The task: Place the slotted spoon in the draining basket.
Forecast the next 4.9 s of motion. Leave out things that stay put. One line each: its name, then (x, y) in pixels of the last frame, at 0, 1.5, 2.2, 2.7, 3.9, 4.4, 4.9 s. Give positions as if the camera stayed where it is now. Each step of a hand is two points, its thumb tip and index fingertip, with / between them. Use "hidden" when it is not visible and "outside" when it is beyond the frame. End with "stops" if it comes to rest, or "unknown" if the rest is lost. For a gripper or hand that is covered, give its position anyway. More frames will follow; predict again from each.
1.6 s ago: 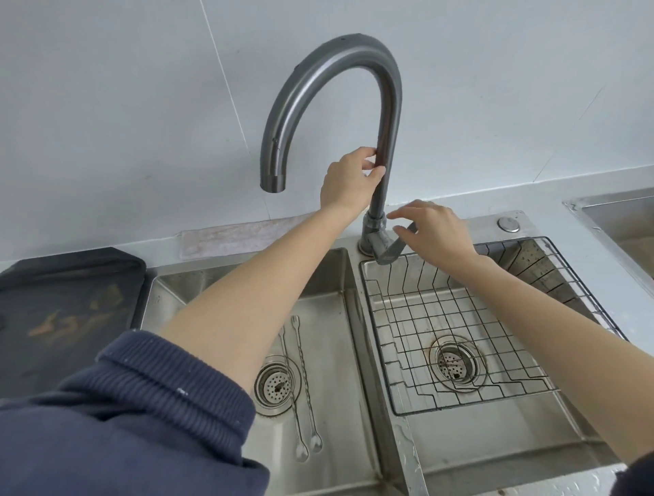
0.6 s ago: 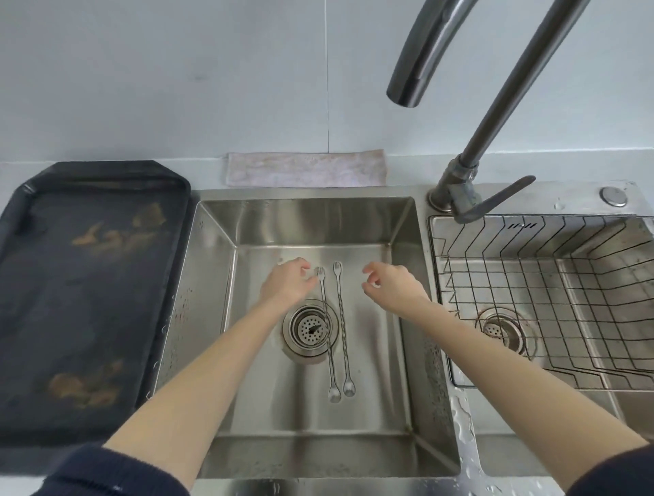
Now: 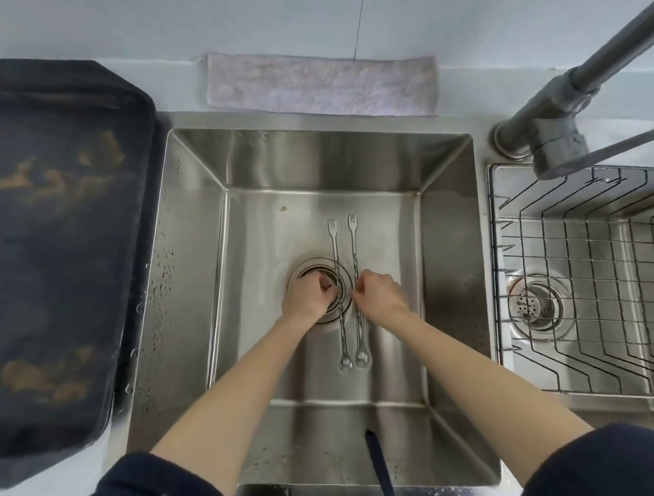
long twisted metal bar spoon with fork end: (358, 290) (360, 291) (366, 275) (450, 260) (636, 274) (577, 267) (565, 266)
left hand: (336, 285)/(325, 285) (340, 275)/(339, 283) (362, 252)/(362, 257) (459, 241)/(456, 250) (634, 273)/(653, 283) (571, 268)/(586, 276) (561, 266)/(580, 276)
right hand: (354, 288)/(361, 286) (362, 288)/(362, 279) (377, 284)/(370, 271) (461, 285)/(456, 269) outside (640, 265)/(616, 263) (625, 267)/(604, 262)

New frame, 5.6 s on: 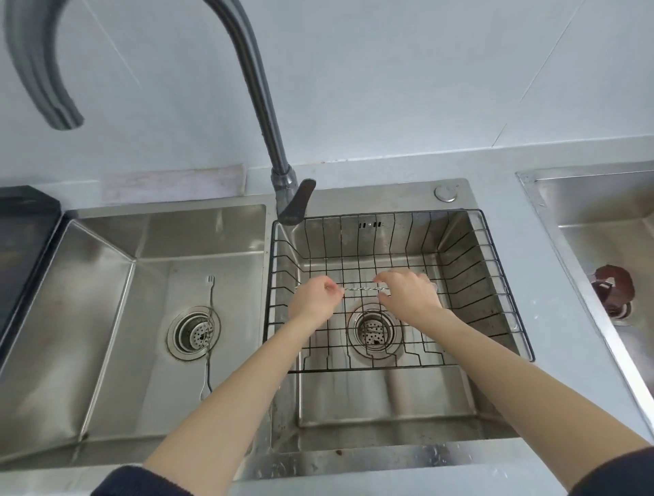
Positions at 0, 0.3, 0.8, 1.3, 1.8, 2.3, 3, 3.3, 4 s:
long twisted metal bar spoon with fork end: (208, 339) (208, 339) (208, 339) (208, 339) (208, 339) (208, 339) (206, 331) (192, 312) (150, 276)
left hand: (340, 286)/(337, 286) (328, 286)/(323, 273) (238, 308)/(238, 288) (164, 324)/(165, 309) (172, 322)/(176, 316) (197, 332)/(199, 337) (207, 331)/(209, 337) (191, 309)/(196, 309) (146, 266)/(148, 275)
right hand: (382, 289)/(374, 275) (364, 296)/(363, 281) (271, 317)/(276, 296) (195, 327)/(206, 306) (195, 334)/(204, 327) (206, 348)/(216, 342) (208, 341)/(214, 338) (195, 322)/(200, 320) (168, 285)/(168, 280)

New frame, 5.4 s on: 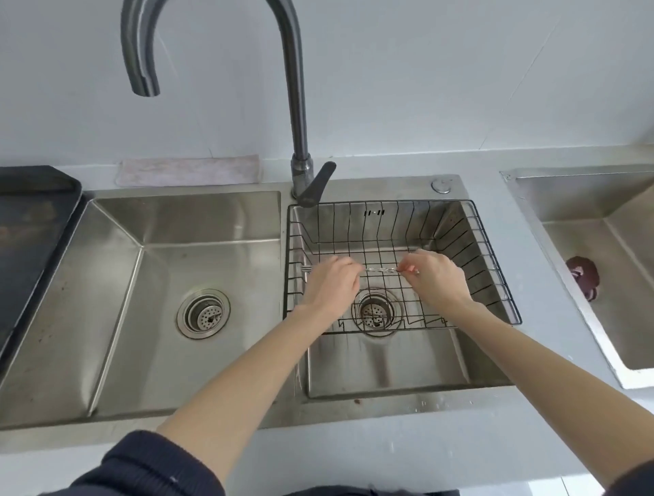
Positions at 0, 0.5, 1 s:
long twisted metal bar spoon with fork end: (376, 270) (381, 290) (376, 295)
left hand: (355, 270)/(363, 264) (365, 293)/(366, 293) (357, 297)/(357, 297)
right hand: (407, 267)/(400, 270) (406, 284)/(401, 289) (396, 290)/(393, 293)

